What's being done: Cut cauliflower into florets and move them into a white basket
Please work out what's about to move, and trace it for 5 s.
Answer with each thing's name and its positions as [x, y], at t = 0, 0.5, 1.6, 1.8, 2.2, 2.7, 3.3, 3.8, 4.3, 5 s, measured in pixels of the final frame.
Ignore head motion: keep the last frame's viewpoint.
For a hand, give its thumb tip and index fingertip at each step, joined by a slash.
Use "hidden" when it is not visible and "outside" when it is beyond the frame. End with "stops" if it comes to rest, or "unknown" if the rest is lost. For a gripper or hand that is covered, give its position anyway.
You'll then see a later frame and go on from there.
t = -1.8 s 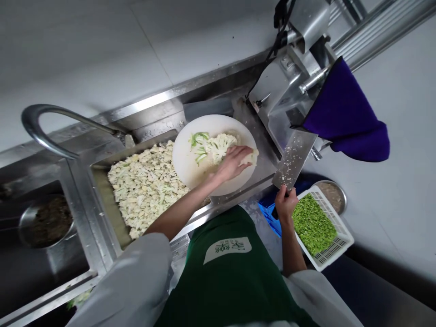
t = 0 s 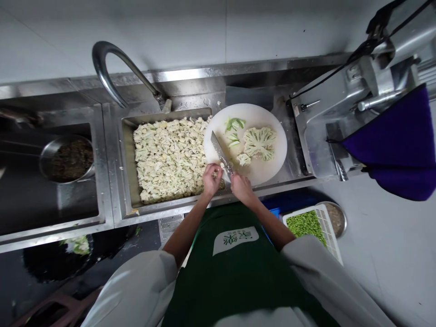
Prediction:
steel cleaver: [222, 155] [266, 165] [280, 173] [283, 173] [299, 182] [298, 180] [235, 167] [236, 165] [237, 165] [230, 162]
small cauliflower chunk: [223, 166] [243, 164] [222, 167] [190, 167] hidden hidden hidden hidden hidden hidden
thick cauliflower wedge: hidden hidden hidden hidden [274, 123] [241, 129] [223, 165] [222, 163] [225, 158] [221, 159]
left hand: [219, 171]/[221, 172] [241, 162]/[241, 161] [223, 170]/[223, 165] [200, 167]/[197, 163] [278, 129]/[274, 123] [245, 140]/[236, 123] [225, 170]/[220, 166] [219, 169]/[217, 166] [218, 162]/[220, 159] [220, 162]/[220, 155]
right hand: [232, 179]/[232, 179] [271, 191]/[272, 195] [284, 200]/[282, 204] [286, 201]/[284, 206] [296, 207]/[294, 213] [295, 203]/[293, 209] [251, 190]/[252, 194] [248, 183]/[251, 186] [254, 186]/[256, 190] [247, 180]/[247, 182]

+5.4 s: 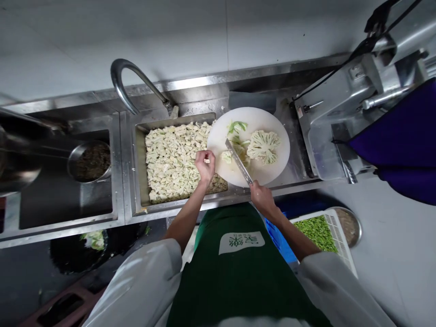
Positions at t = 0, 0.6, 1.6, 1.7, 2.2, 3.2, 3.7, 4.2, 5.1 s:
steel cleaver: [239, 163] [260, 163] [239, 171] [237, 174] [236, 177] [250, 183] [250, 180] [272, 178] [292, 180]
thick cauliflower wedge: [227, 159] [241, 151] [219, 159] [217, 161] [217, 162] [232, 172] [230, 165] [216, 160] hidden
left hand: [214, 153]/[214, 154] [236, 149]/[234, 147] [215, 160]/[214, 159] [218, 161]/[217, 160] [219, 160]/[218, 161] [233, 175]/[232, 174] [234, 170]/[230, 164] [224, 170]/[222, 163] unknown
right hand: [251, 187]/[253, 187] [267, 189]/[267, 192] [254, 193]/[256, 196] [252, 194]/[253, 197] [247, 197]/[248, 200] [264, 207]/[264, 211] [263, 202]/[263, 205] [278, 206]/[276, 211] [291, 204]/[290, 210]

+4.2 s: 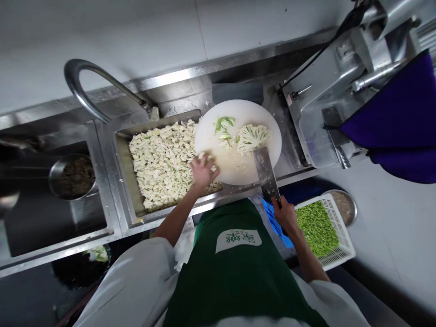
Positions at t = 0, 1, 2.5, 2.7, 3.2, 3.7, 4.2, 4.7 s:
steel cleaver: [266, 173] [286, 171] [221, 168] [223, 166] [223, 166] [237, 159] [241, 166] [277, 165]
cauliflower sprig: hidden hidden [209, 165] [212, 165] [213, 161] [225, 157] [228, 160] hidden
right hand: [274, 200]/[273, 205] [288, 196]/[287, 201] [238, 187]/[240, 188] [239, 182]/[242, 183] [237, 189]/[239, 191] [242, 186]/[243, 188] [249, 188]/[249, 191] [279, 187]/[277, 191]

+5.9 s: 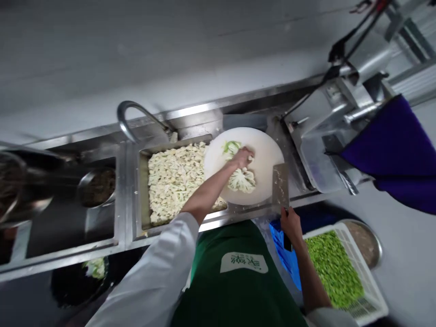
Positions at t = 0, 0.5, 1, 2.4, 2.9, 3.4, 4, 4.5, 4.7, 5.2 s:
steel cleaver: [280, 188] [278, 172] [228, 179] [273, 184] [274, 184] [274, 185] [232, 181] [223, 175] [232, 170] [227, 164]
large fan-shaped cauliflower slab: [242, 180] [242, 180] [242, 180] [247, 176] [246, 173] stops
small cauliflower floret: [250, 158] [219, 175] [218, 176] hidden hidden hidden hidden hidden hidden hidden
left hand: [251, 159]/[254, 157] [218, 182]/[220, 178] [217, 179]/[218, 179] [250, 184]/[251, 172] [246, 173]/[247, 157] unknown
right hand: [284, 208]/[281, 211] [277, 202]/[278, 206] [240, 201]/[243, 203] [277, 207]/[277, 210] [277, 207]/[276, 210] [277, 206]/[275, 210] [247, 205]/[249, 208] [234, 191]/[235, 194] [240, 192]/[242, 193] [234, 185]/[235, 186]

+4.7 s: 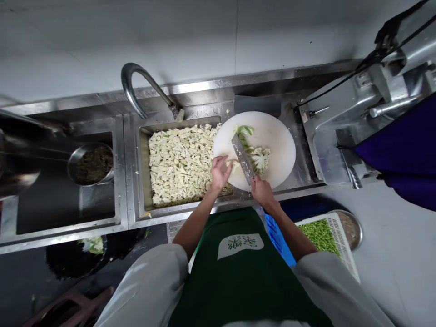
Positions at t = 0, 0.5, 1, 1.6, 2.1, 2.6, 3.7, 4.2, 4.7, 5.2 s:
steel cleaver: [243, 158] [238, 152] [286, 163] [283, 168] [260, 145] [258, 143] [254, 142] [254, 151] [246, 144] [252, 147]
large fan-shaped cauliflower slab: [258, 160] [258, 160] [258, 160] [258, 164] [254, 167] [252, 166] [247, 174] [247, 173] [244, 171] [243, 171]
cauliflower floret with stalk: [233, 164] [231, 165] [203, 168] hidden hidden hidden hidden hidden hidden hidden
left hand: [228, 165]/[227, 161] [228, 165]/[230, 164] [209, 170]/[206, 166] [252, 167]/[256, 160] [250, 167]/[249, 167] [246, 168]/[248, 166] [243, 173]/[242, 171] [247, 176]/[243, 170] [242, 176]/[241, 168] [241, 175]/[239, 170]
right hand: [251, 181]/[252, 182] [245, 174]/[245, 175] [285, 187]/[282, 191] [286, 189]/[284, 192] [264, 176]/[264, 175] [260, 172]/[260, 172] [259, 176]/[258, 175] [260, 177]/[260, 175] [254, 177]/[254, 176] [257, 172]/[256, 173]

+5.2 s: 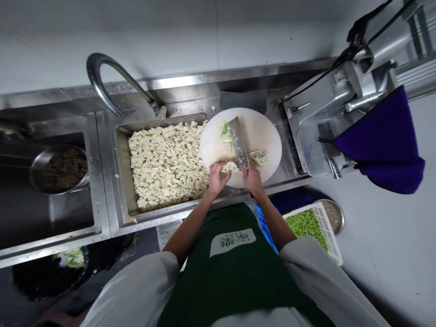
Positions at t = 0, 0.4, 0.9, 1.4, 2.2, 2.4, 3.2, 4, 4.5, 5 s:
steel cleaver: [238, 143] [230, 137] [235, 136] [226, 139] [221, 142] [221, 142] [222, 152] [275, 147] [272, 149] [232, 166]
large fan-shaped cauliflower slab: [230, 167] [228, 170] [229, 167] [231, 165] [228, 164] [228, 165] [226, 171] [241, 164] [202, 168] hidden
left hand: [229, 171]/[227, 166] [226, 174]/[226, 170] [228, 173]/[224, 166] [234, 172]/[228, 164] [231, 170]/[226, 164] [231, 171]/[226, 164] [231, 172]/[226, 167] [241, 168]/[243, 159] [202, 162]/[201, 161] [179, 167]/[170, 169]
right hand: [245, 167]/[244, 169] [237, 170]/[237, 170] [243, 167]/[243, 167] [245, 165]/[247, 166] [241, 161]/[241, 164] [240, 162]/[241, 165] [238, 166]/[240, 169] [276, 170]/[276, 177] [274, 173]/[272, 180] [249, 185]/[250, 188]

